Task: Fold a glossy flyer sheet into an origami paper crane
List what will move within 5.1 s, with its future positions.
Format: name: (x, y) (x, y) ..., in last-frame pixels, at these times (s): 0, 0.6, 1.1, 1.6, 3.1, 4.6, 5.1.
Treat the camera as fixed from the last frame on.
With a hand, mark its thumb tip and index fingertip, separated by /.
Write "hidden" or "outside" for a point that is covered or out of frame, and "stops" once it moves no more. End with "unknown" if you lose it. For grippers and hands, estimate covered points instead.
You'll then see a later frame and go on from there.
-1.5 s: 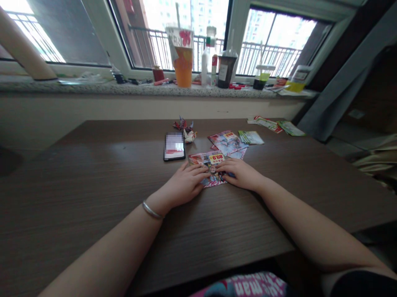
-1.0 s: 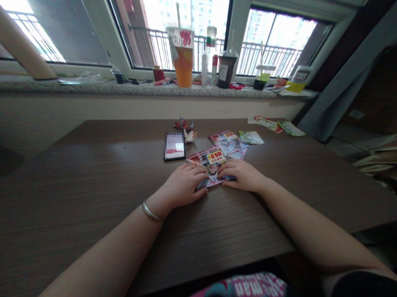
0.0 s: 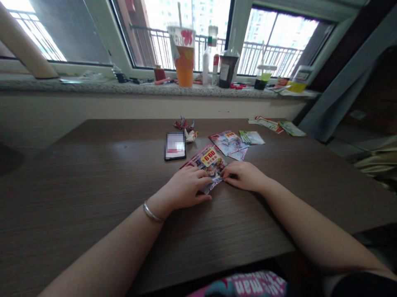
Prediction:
left hand: (211, 198)/(213, 185) (205, 180)/(199, 184) (200, 175)/(194, 179) (197, 175)/(192, 178) (200, 179)/(201, 179) (209, 186)/(214, 177) (210, 186)/(215, 175)
right hand: (226, 180)/(224, 181) (223, 185)/(221, 186) (222, 177)/(218, 178) (221, 178)/(215, 179) (221, 176)/(216, 175) (231, 174)/(225, 171) (224, 173)/(218, 170)

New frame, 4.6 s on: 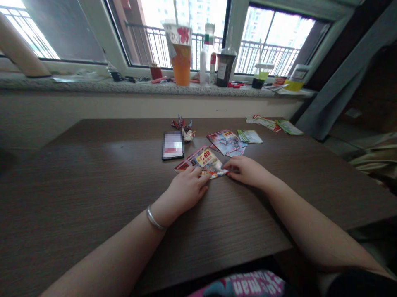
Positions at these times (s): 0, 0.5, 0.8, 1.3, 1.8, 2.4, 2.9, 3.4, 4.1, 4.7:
right hand: (229, 173)/(223, 170) (222, 172)/(216, 170) (223, 173)/(219, 174) (222, 173)/(218, 173) (221, 171)/(215, 172) (223, 169)/(221, 169) (225, 169)/(221, 171) (227, 165)/(221, 165) (222, 174)/(217, 174) (229, 171)/(227, 173)

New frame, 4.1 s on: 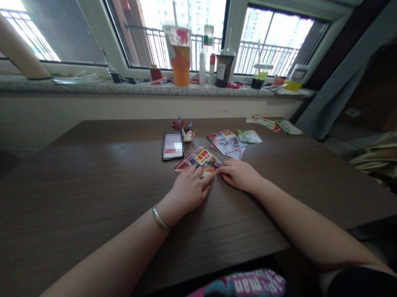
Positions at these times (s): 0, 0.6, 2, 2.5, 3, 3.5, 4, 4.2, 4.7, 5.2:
glossy flyer sheet with yellow price label: (202, 161) (202, 161) (202, 160) (203, 161) (204, 162) (204, 163) (204, 164) (204, 164) (205, 164) (212, 168)
left hand: (210, 186)/(214, 174) (210, 186)/(214, 175) (210, 185)/(213, 176) (201, 184)/(205, 180) (189, 185)/(202, 181) (186, 185)/(197, 187) (184, 184)/(193, 191) (184, 184)/(192, 191) (188, 181)/(190, 185) (200, 182)/(204, 176)
right hand: (222, 175)/(217, 175) (229, 172)/(227, 173) (220, 176)/(216, 177) (221, 176)/(217, 178) (223, 176)/(219, 179) (224, 176)/(219, 179) (225, 177)/(219, 179) (229, 174)/(225, 177) (236, 171)/(234, 174) (231, 164)/(224, 159)

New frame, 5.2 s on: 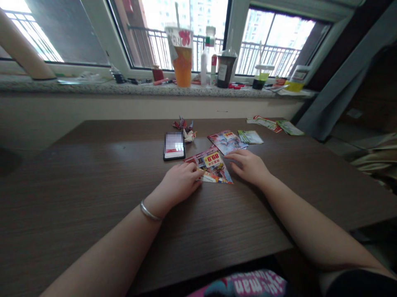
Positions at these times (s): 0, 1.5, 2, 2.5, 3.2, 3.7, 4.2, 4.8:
glossy flyer sheet with yellow price label: (212, 167) (211, 171) (212, 169) (215, 166) (221, 167) (221, 167) (221, 167) (228, 169)
left hand: (201, 181)/(204, 175) (207, 184)/(208, 168) (207, 186)/(207, 167) (205, 185)/(208, 169) (214, 199)/(218, 174) (216, 207)/(219, 178) (205, 185)/(212, 176) (208, 191)/(215, 175)
right hand: (231, 163)/(224, 159) (223, 188)/(214, 175) (218, 189)/(209, 182) (222, 172)/(220, 176) (229, 164)/(228, 166) (229, 165)/(229, 166) (231, 163)/(234, 166) (236, 164)/(238, 168)

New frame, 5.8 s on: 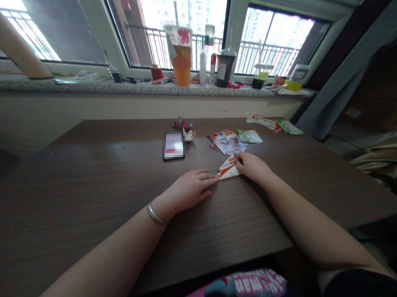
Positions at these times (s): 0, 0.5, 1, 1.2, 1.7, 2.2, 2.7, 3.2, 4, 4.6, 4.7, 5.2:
glossy flyer sheet with yellow price label: (230, 167) (226, 168) (223, 166) (223, 164) (223, 164) (223, 164) (223, 164) (223, 164) (225, 163) (222, 167) stops
left hand: (211, 191)/(220, 181) (211, 193)/(219, 184) (209, 191)/(218, 184) (208, 192)/(216, 186) (208, 190)/(214, 186) (210, 189)/(214, 185) (207, 187)/(214, 185) (202, 187)/(209, 187) (206, 187)/(213, 184) stops
right hand: (236, 161)/(237, 163) (233, 162)/(229, 161) (218, 177)/(219, 179) (217, 177)/(219, 177) (217, 176)/(219, 176) (216, 176)/(220, 174) (216, 176)/(219, 175) (216, 176)/(220, 175) (218, 182)/(220, 184) (216, 177)/(220, 175) stops

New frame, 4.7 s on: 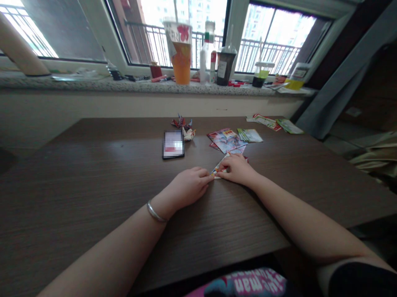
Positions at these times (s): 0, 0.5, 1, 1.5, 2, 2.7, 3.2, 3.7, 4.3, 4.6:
glossy flyer sheet with yellow price label: (222, 166) (221, 166) (221, 166) (220, 167) (221, 166) (227, 161) (225, 161) (225, 162) (220, 163) (212, 165)
left hand: (208, 185)/(214, 181) (205, 185)/(215, 181) (206, 184)/(213, 181) (206, 183)/(211, 182) (200, 183)/(204, 184) (205, 184)/(213, 181) (205, 185)/(212, 181) (202, 184)/(208, 183) (203, 180)/(208, 180) (206, 182)/(205, 182)
right hand: (216, 175)/(220, 173) (215, 174)/(220, 173) (216, 172)/(220, 172) (216, 172)/(220, 173) (217, 173)/(221, 173) (215, 174)/(218, 175) (214, 174)/(217, 174) (214, 174)/(218, 174) (210, 179)/(213, 178) (212, 173)/(212, 157)

